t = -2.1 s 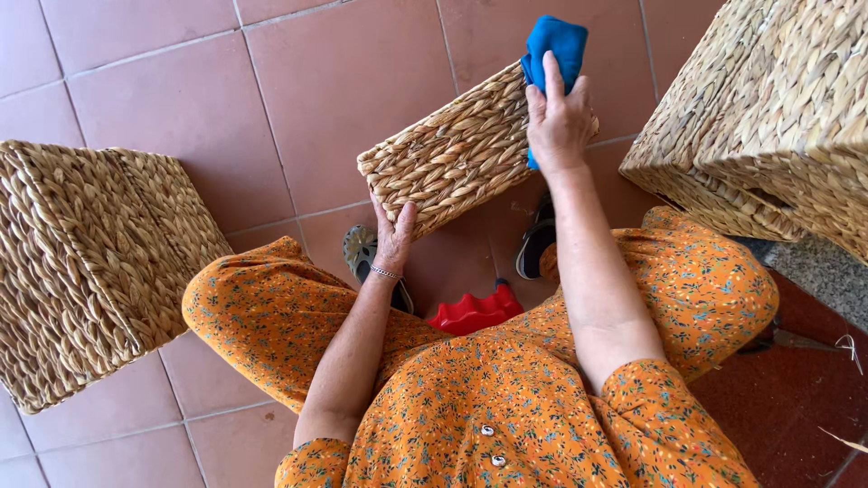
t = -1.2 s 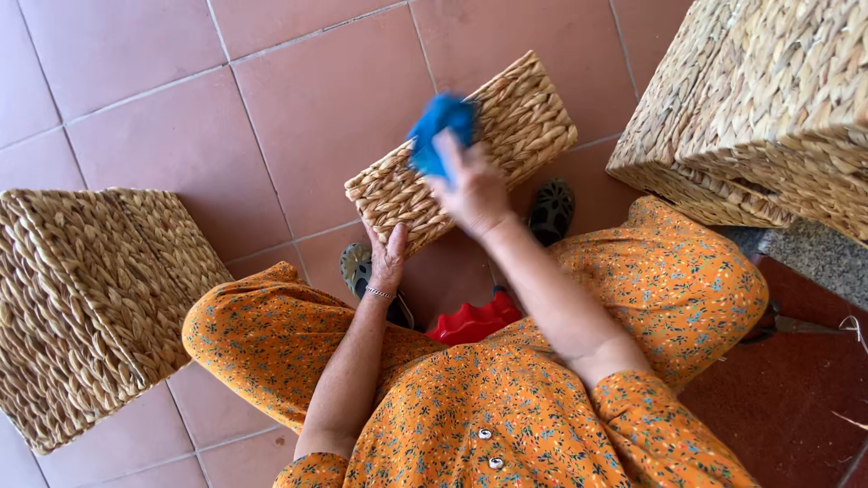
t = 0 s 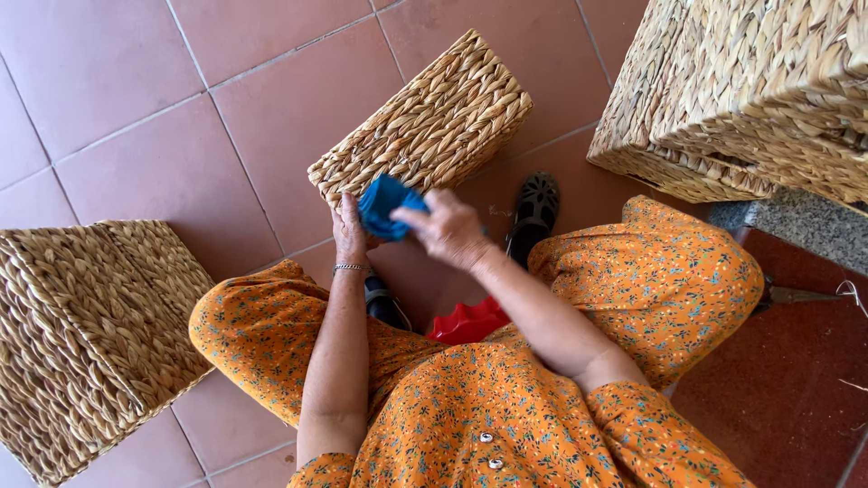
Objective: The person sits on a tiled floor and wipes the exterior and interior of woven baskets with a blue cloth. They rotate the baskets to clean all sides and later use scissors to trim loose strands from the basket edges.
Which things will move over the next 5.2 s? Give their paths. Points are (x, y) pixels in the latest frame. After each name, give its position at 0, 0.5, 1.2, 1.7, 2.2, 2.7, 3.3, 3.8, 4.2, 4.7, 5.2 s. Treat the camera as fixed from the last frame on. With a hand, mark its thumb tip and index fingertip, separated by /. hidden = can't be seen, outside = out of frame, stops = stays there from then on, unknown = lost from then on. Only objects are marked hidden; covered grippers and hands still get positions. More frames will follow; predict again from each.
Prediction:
rectangular woven basket: (420, 129) (455, 175) (404, 148) (412, 139) (418, 139) (427, 150) (388, 176) (384, 170) (382, 172) (390, 172) (401, 171)
blue cloth: (391, 207) (572, 90) (501, 146) (496, 153) (402, 235) (418, 234) (359, 123) (392, 223) (368, 175) (432, 108) (466, 93)
left hand: (343, 193)/(338, 190) (368, 235)/(360, 224) (377, 235)/(355, 204) (379, 229)/(361, 209) (370, 224)/(360, 219) (354, 211)/(352, 197) (416, 256)/(353, 197) (418, 258)/(334, 194) (420, 262)/(338, 192) (408, 243)/(366, 201) (385, 254)/(362, 207)
right hand: (418, 222)/(396, 210) (569, 104)/(583, 74) (482, 170)/(488, 146) (490, 182)/(495, 157) (412, 259)/(404, 234) (423, 253)/(419, 226) (365, 151)/(359, 114) (406, 239)/(390, 210) (377, 205)/(364, 171) (430, 138)/(427, 98) (464, 105)/(464, 72)

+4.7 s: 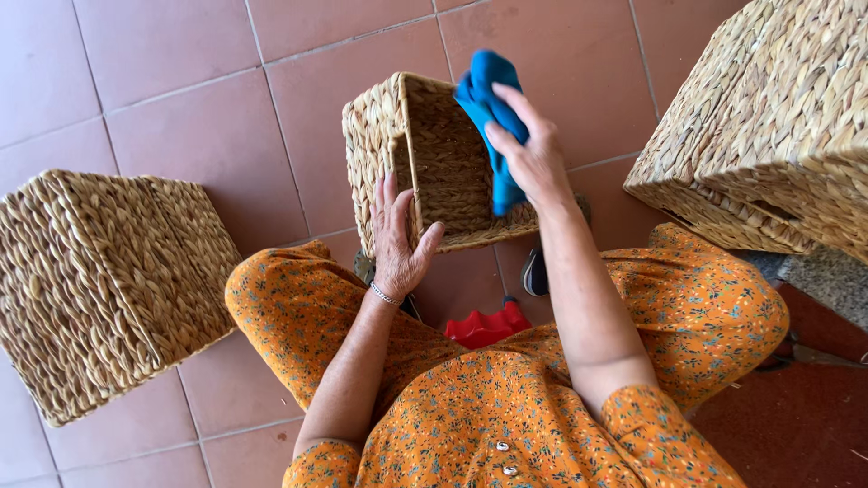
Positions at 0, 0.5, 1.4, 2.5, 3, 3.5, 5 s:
rectangular woven basket: (437, 163) (447, 163) (453, 166) (453, 156) (467, 154) (461, 163) (524, 134)
blue cloth: (491, 106) (514, 100) (538, 119) (518, 223) (491, 219) (453, 239) (475, 102)
left hand: (442, 234)/(409, 187) (417, 242)/(405, 192) (410, 234)/(399, 192) (410, 240)/(410, 181) (425, 246)/(423, 182) (432, 220)/(413, 204) (388, 255)/(378, 250)
right hand: (484, 134)/(488, 95) (510, 111)/(516, 79) (538, 133)/(549, 107) (514, 235)/(518, 205) (493, 240)/(497, 207) (462, 262)/(461, 228) (505, 134)/(458, 120)

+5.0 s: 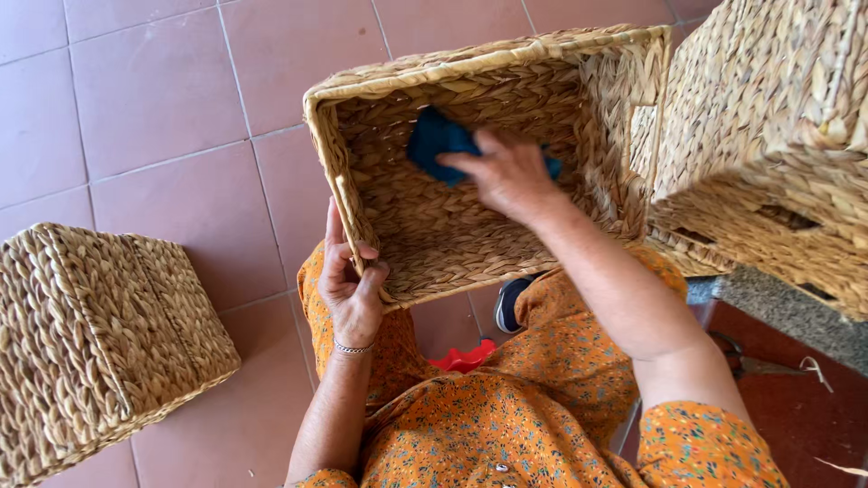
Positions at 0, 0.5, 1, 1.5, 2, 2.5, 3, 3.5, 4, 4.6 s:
rectangular woven basket: (488, 163) (446, 139) (467, 150) (465, 158) (480, 169) (474, 164) (488, 164) (481, 172) (480, 163) (484, 169)
blue cloth: (450, 146) (504, 123) (538, 182) (421, 216) (522, 200) (480, 196) (417, 195) (519, 208) (560, 190) (594, 204)
left hand: (380, 265)/(373, 256) (363, 257)/(353, 248) (362, 265)/(353, 254) (358, 270)/(350, 258) (364, 275)/(359, 263) (359, 279)/(356, 265) (367, 282)/(366, 269) (367, 280)/(367, 267) (368, 278)/(370, 267) (374, 279)/(376, 269)
right hand: (475, 172)/(437, 160) (511, 170)/(490, 141) (554, 194)/(524, 194) (453, 226)/(414, 224) (546, 211)/(511, 196) (525, 215)/(483, 204) (460, 216)/(424, 210) (556, 232)/(510, 217) (553, 216)/(545, 195) (462, 202)/(464, 203)

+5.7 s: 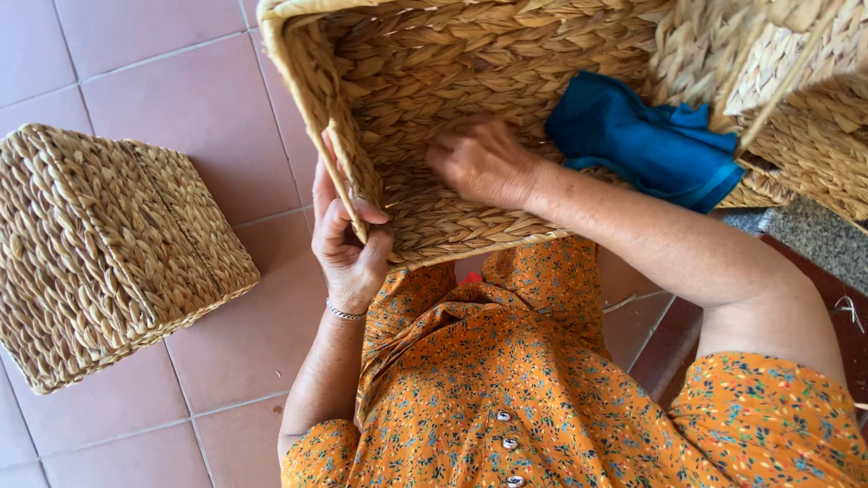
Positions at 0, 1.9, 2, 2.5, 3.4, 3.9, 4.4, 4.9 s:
rectangular woven basket: (502, 95) (607, 117) (605, 121) (436, 96) (456, 124) (475, 120) (483, 127) (495, 129)
blue cloth: (640, 142) (632, 175) stops
black-handled scissors: hidden outside outside outside (763, 309) (793, 351) (811, 330) (545, 217)
left hand: (378, 229)/(380, 220) (398, 233)/(401, 200) (397, 234)/(402, 202) (409, 209)/(406, 182) (396, 195)/(388, 183) (401, 197)/(398, 190) (399, 194)/(399, 185) (405, 201)/(405, 188)
right hand: (455, 160)/(438, 154) (634, 209)/(712, 179) (635, 210)/(713, 179) (685, 230)/(691, 209) (743, 301)/(766, 313) (795, 316)/(788, 329) (731, 352)/(764, 292) (549, 259)/(539, 187)

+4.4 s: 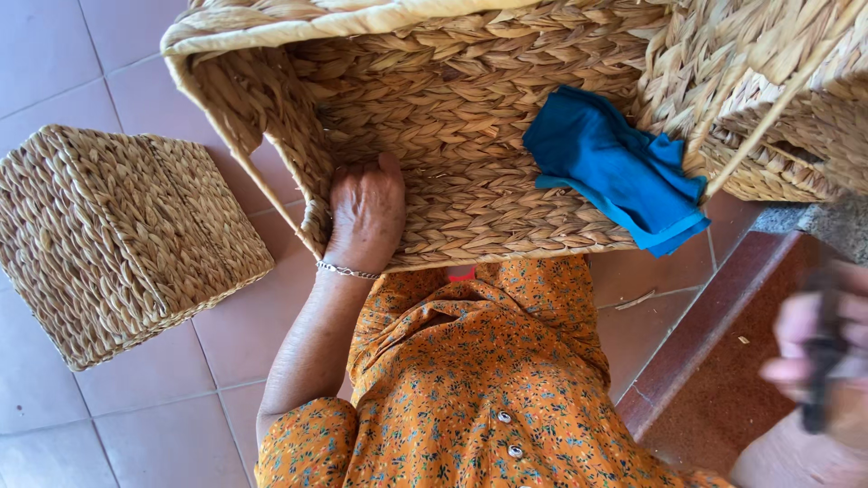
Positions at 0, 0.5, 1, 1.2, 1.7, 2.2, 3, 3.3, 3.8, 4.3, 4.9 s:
rectangular woven basket: (468, 108) (480, 111) (478, 111) (481, 110) (501, 106) (506, 88) (480, 112) (458, 75) (428, 62) (424, 88) (465, 94)
blue cloth: (614, 169) (614, 169) (614, 169) (614, 169) (614, 169) (614, 169) (614, 169) (614, 169) (614, 169) (574, 124) (457, 166)
black-handled scissors: (825, 332) (512, 207) (495, 204) (496, 210) (494, 213) (483, 211) (671, 216) (668, 210) (626, 241) (673, 258) (673, 258)
left hand: (383, 184)/(382, 174) (389, 191)/(388, 176) (387, 186)/(389, 173) (383, 173)/(387, 166) (217, 209)/(200, 190) (331, 192)/(286, 124) (317, 191)/(278, 137) (305, 161)/(267, 108) (279, 127)/(251, 79) (288, 164)/(249, 113) (305, 178)/(262, 129)
right hand: (728, 355)/(772, 288) (529, 251)/(516, 174) (509, 238)/(496, 180) (514, 242)/(499, 187) (513, 247)/(498, 191) (518, 240)/(508, 186) (649, 217)/(678, 208) (639, 238)/(665, 227) (614, 260)/(626, 255) (576, 168)/(595, 112) (452, 214)/(439, 171)

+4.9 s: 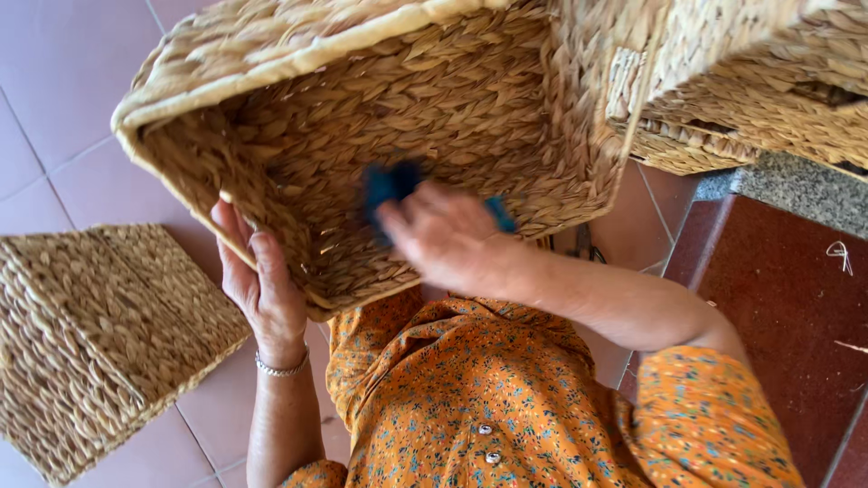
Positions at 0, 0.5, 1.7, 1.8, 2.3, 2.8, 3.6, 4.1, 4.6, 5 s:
rectangular woven basket: (400, 136) (401, 135) (371, 110) (371, 110) (362, 111) (389, 144) (396, 134) (396, 139) (404, 135) (403, 142)
blue cloth: (407, 201) (437, 207) (374, 205) (374, 205) (357, 200) (355, 222) (364, 201) stops
black-handled scissors: (583, 241) (583, 241) (583, 241) (583, 241) (656, 208) hidden (705, 198) (627, 189) (611, 128) (595, 119)
left hand: (261, 239)/(213, 200) (269, 245)/(220, 207) (304, 226)/(348, 188) (314, 235)/(359, 193) (412, 214)/(374, 225) (457, 222)/(456, 192) (555, 157)/(546, 147) (543, 151)/(537, 154) (537, 160)/(527, 157) (540, 160)/(531, 147)
right hand: (410, 246)/(390, 209) (454, 238)/(425, 209) (577, 260)/(599, 244) (578, 265)/(595, 246) (579, 264)/(597, 237) (663, 242)/(641, 219) (695, 308)/(657, 232) (651, 273)/(600, 275) (608, 226)/(577, 237) (598, 232)/(572, 242)

